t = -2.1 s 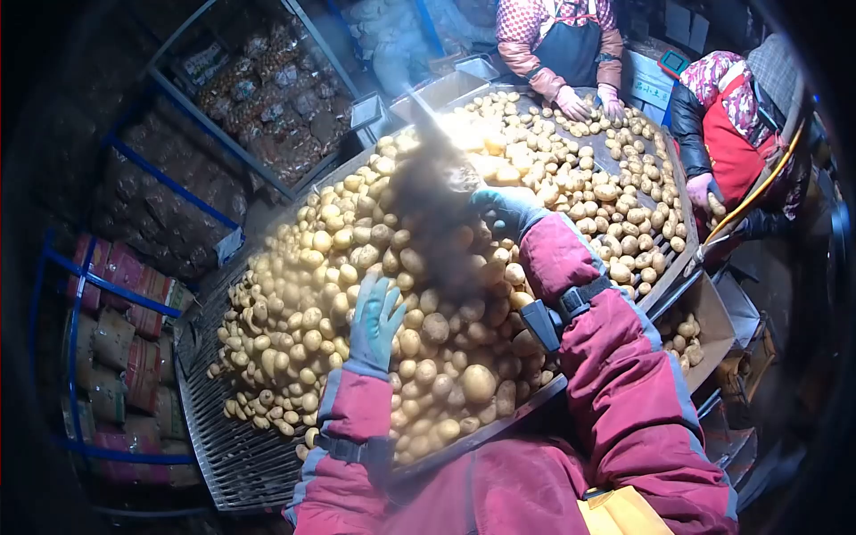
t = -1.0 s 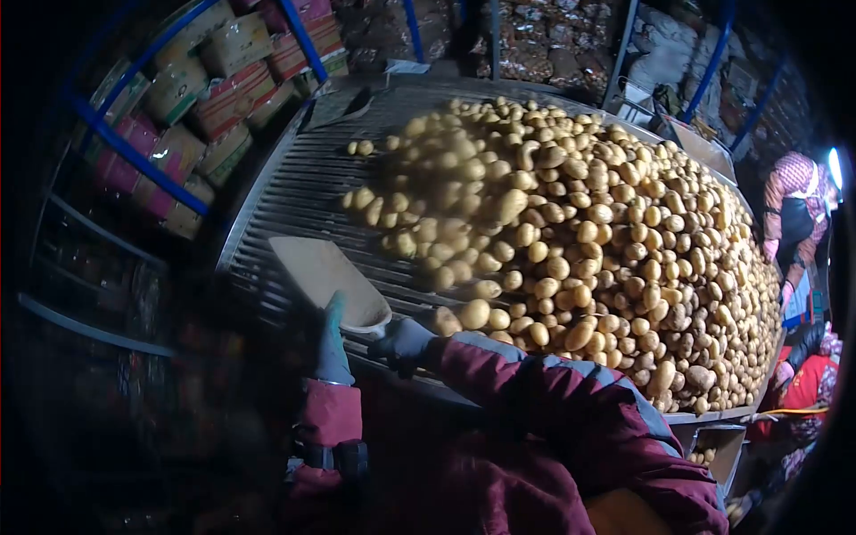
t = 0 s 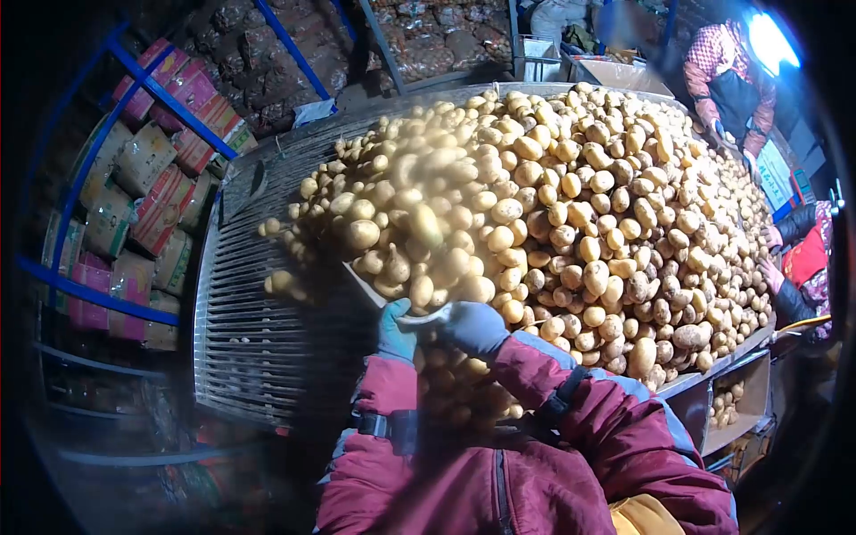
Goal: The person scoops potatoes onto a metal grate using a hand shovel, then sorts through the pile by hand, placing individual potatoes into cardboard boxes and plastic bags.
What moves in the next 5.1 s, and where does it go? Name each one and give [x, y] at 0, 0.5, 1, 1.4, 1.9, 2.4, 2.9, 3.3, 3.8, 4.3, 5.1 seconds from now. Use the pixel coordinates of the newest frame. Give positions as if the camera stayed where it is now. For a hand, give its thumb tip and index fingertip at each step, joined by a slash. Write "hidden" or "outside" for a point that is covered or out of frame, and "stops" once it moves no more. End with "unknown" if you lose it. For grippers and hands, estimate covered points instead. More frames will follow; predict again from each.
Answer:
white plastic hand shovel: [395, 281] [487, 240] [637, 175] [697, 155] [703, 144] [399, 325] [322, 400] [415, 369] [496, 343] [626, 281] [741, 175]
left hand: [399, 301]/[406, 291] [502, 259]/[499, 247] [640, 189]/[637, 192] [669, 219]/[642, 198] [655, 238]/[642, 220] [396, 378]/[407, 368] [311, 413]/[315, 399] [413, 381]/[424, 367] [499, 345]/[513, 331] [643, 279]/[619, 257] [688, 251]/[662, 222]
right hand: [433, 332]/[450, 328] [548, 284]/[548, 286] [675, 237]/[667, 233] [704, 211]/[697, 209] [711, 228]/[701, 227] [459, 407]/[459, 400] [379, 457]/[382, 450] [471, 423]/[474, 421] [558, 379]/[561, 377] [658, 331]/[649, 332] [739, 241]/[730, 242]

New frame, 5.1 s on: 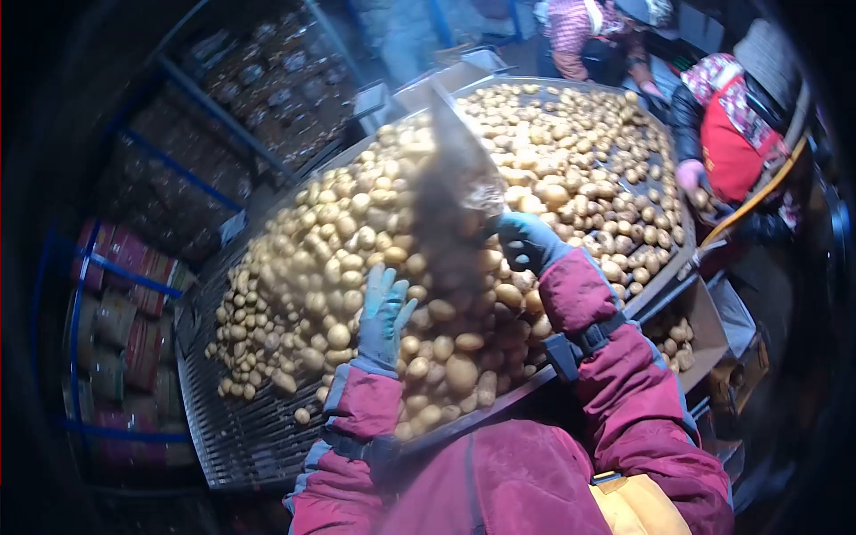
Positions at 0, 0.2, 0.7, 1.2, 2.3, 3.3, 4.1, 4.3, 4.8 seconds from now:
white plastic hand shovel: [464, 154] [402, 195] [259, 367] [227, 425] [267, 346] [367, 192] [293, 297] [278, 360] [256, 421]
left hand: [389, 287]/[380, 265] [374, 305]/[356, 280] [267, 393]/[275, 385] [224, 434]/[225, 434] [258, 365]/[264, 360] [360, 238]/[360, 229] [294, 336]/[306, 331] [275, 400]/[278, 391] [247, 447]/[242, 445]
right hand: [493, 224]/[487, 230] [431, 276]/[434, 278] [284, 412]/[294, 411] [239, 449]/[251, 448] [272, 378]/[288, 377] [405, 250]/[409, 247] [332, 361]/[347, 348] [301, 408]/[321, 401] [350, 412]/[360, 410]

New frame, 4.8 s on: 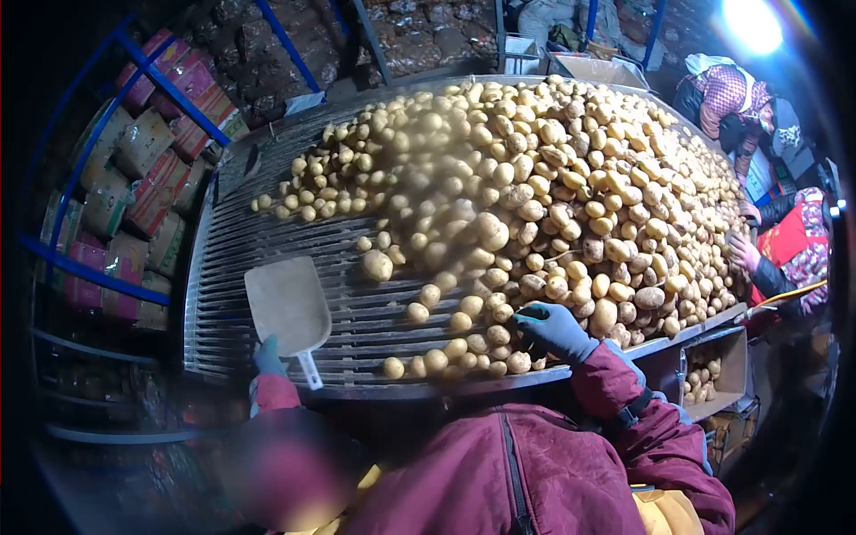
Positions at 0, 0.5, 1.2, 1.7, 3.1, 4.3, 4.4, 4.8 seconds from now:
white plastic hand shovel: [288, 305] [303, 320] stops
blemished potato: hidden hidden hidden hidden [690, 343] [668, 406] [682, 410] [706, 374]
round yellow potato: hidden hidden hidden hidden [689, 277] [689, 375] [684, 362] hidden
left hand: [270, 333]/[260, 329] [441, 343]/[429, 310] [516, 304]/[513, 274] [674, 362]/[675, 334] [693, 280]/[693, 270] [693, 378]/[688, 372] [687, 365]/[684, 355] [626, 239]/[637, 205]
right hand: [516, 319]/[514, 321] [555, 339]/[551, 343] [618, 347]/[610, 353] [675, 336]/[654, 338] [695, 314]/[682, 311] [676, 389]/[667, 387] [691, 386]/[678, 385] [717, 363]/[701, 355]

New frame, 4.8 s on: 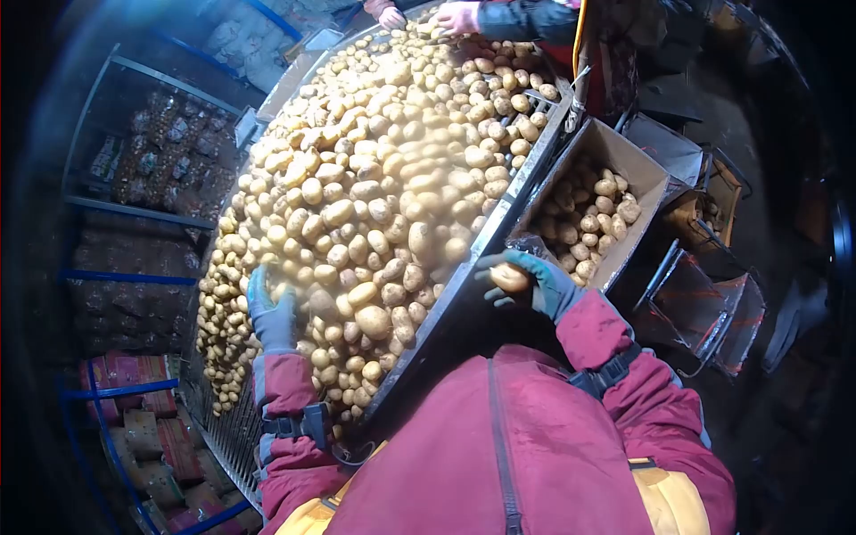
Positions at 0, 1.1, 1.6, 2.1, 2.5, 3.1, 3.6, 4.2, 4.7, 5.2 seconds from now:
blemished potato: [508, 277] [656, 311] hidden hidden hidden hidden hidden hidden hidden hidden
left hand: [286, 290]/[264, 264] [329, 228]/[314, 209] [337, 234]/[318, 215] [347, 242]/[320, 212] [334, 242]/[312, 211] [312, 266]/[284, 256] stops
right hand: [509, 254]/[483, 264] [671, 289]/[666, 278] [716, 268]/[710, 260] [391, 179]/[391, 166] [398, 166]/[389, 148] [392, 107]/[393, 104] [363, 109]/[374, 102] [390, 122]/[390, 116] [348, 127]/[350, 121] [381, 97]/[380, 104]

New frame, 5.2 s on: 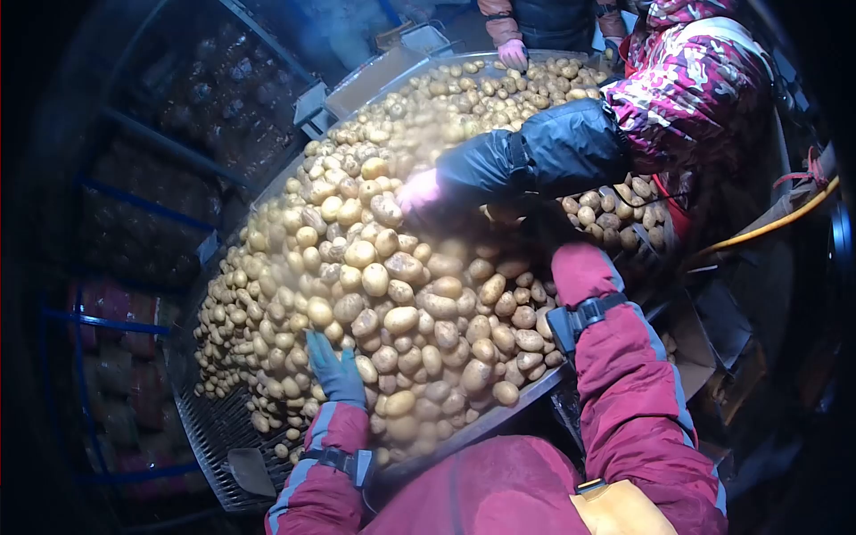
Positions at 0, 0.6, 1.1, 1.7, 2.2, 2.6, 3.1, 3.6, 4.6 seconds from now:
yellow potato: hidden [542, 315] [630, 436] hidden hidden hidden hidden hidden hidden
large oval potato: hidden hidden hidden [479, 382] [490, 366] [472, 367] hidden hidden hidden
small potato: hidden hidden hidden hidden hidden hidden hidden [506, 272] [511, 426]
left hand: [348, 347]/[318, 332] [344, 343]/[316, 329] [345, 336]/[315, 323] [346, 367]/[330, 342] [498, 386]/[498, 348] [475, 359]/[491, 337] [443, 370]/[437, 353] [445, 395]/[451, 359] [450, 391]/[459, 354]
right hand: [500, 204]/[491, 202] [537, 288]/[516, 286] [646, 414]/[637, 403] [544, 350]/[547, 332] [540, 318]/[545, 302] [559, 321]/[534, 321] [605, 359]/[604, 366] [496, 276]/[511, 252] [477, 388]/[461, 397]

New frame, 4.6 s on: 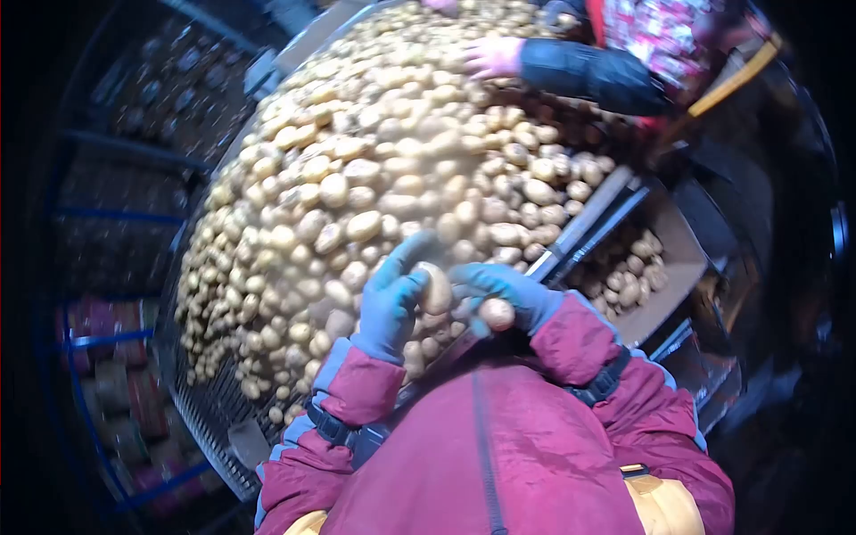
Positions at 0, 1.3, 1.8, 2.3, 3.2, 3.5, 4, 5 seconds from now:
oval yellow potato: hidden hidden hidden [464, 161] [444, 134] [537, 203] [560, 258] [555, 279]
yellow potato: hidden hidden hidden hidden hidden hidden [409, 129] [466, 159]
left hand: [421, 278]/[425, 241] [394, 263]/[394, 241] [382, 292]/[367, 256] [382, 239]/[371, 201] [374, 199]/[365, 165] [422, 150]/[431, 121] [397, 116]/[407, 116] [446, 191]/[439, 173]
right hand: [451, 272]/[436, 289] [673, 292]/[670, 283] [418, 163]/[425, 144] [468, 147]/[464, 146] [448, 114]/[424, 121] [526, 174]/[511, 182] [551, 222]/[532, 224] [545, 241]/[530, 245]

